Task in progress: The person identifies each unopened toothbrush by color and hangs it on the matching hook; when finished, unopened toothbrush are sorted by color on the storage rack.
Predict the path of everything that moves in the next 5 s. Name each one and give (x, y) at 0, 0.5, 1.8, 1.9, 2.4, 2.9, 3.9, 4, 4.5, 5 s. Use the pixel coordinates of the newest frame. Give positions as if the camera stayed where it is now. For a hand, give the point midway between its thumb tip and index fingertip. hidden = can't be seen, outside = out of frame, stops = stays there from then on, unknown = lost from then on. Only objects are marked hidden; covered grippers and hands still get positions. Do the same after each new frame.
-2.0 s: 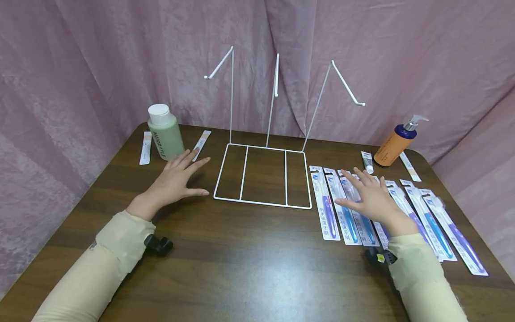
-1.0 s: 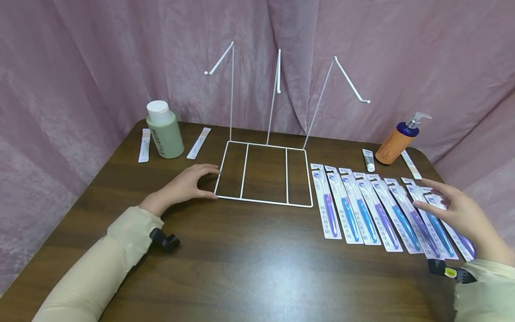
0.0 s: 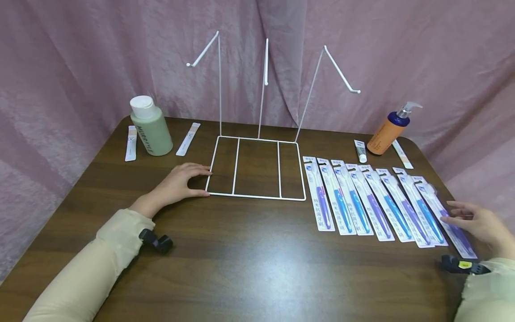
packaged purple toothbrush: (443, 216) (442, 215) (456, 191) (457, 186) (462, 168) (418, 152) (370, 138) (371, 137) (352, 138) (341, 126)
right hand: (442, 212) (442, 217) (455, 194) (452, 190) (450, 169) (403, 158) (368, 153) (366, 153) (350, 151) (340, 138)

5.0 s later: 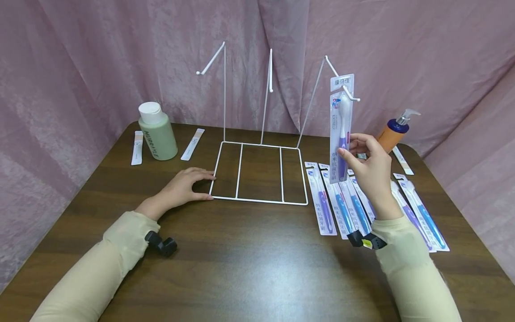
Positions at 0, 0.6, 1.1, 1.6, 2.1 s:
packaged purple toothbrush: (340, 131) (333, 117) (327, 107) (323, 101) (319, 99)
right hand: (341, 143) (332, 129) (326, 119) (321, 113) (316, 114)

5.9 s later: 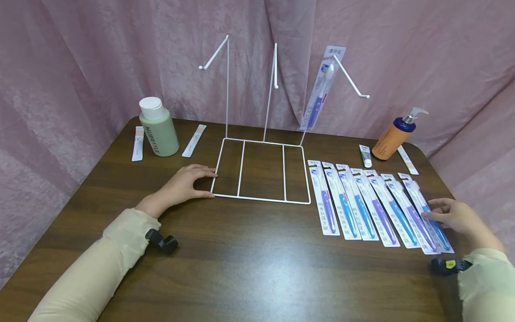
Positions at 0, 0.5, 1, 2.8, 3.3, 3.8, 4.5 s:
packaged blue toothbrush: (426, 213) (426, 212) (430, 210) (407, 140) (383, 130) (370, 131) (360, 132)
right hand: (422, 209) (422, 210) (428, 206) (406, 149) (384, 142) (372, 143) (363, 143)

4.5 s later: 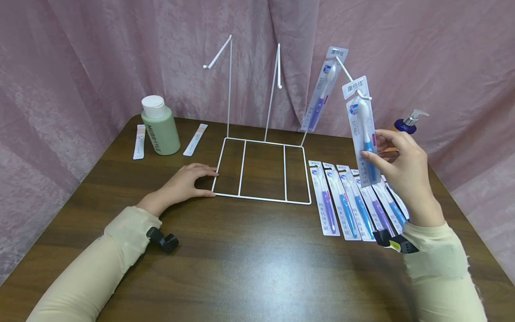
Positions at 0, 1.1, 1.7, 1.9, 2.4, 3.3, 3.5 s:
packaged blue toothbrush: (362, 132) (346, 116) (335, 105) (333, 103) (326, 97) stops
right hand: (364, 144) (346, 125) (334, 113) (331, 111) (322, 109) (327, 107) unknown

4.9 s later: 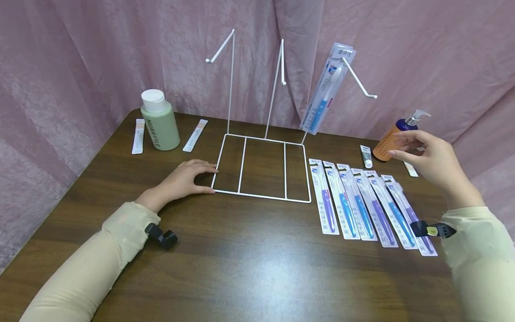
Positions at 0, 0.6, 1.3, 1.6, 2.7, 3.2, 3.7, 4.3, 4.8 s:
packaged purple toothbrush: (409, 214) (409, 214) (409, 214) (409, 214) (408, 214) (412, 213) (423, 201) (418, 186) (406, 168)
right hand: (388, 147) (411, 168) (406, 197) (404, 203) (403, 208) (407, 207) (419, 197) (417, 182) (408, 167)

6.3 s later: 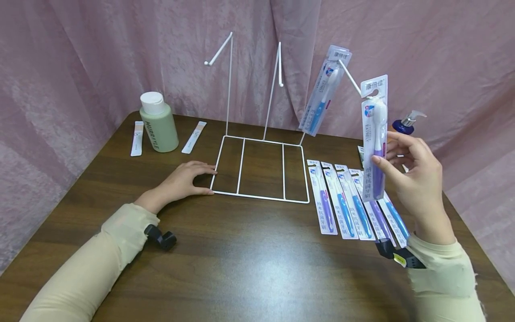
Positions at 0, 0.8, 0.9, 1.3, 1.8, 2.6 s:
packaged purple toothbrush: (374, 139) (357, 139) (354, 138) (345, 127) (339, 115) hidden
right hand: (377, 147) (357, 145) (355, 143) (346, 131) (339, 119) unknown

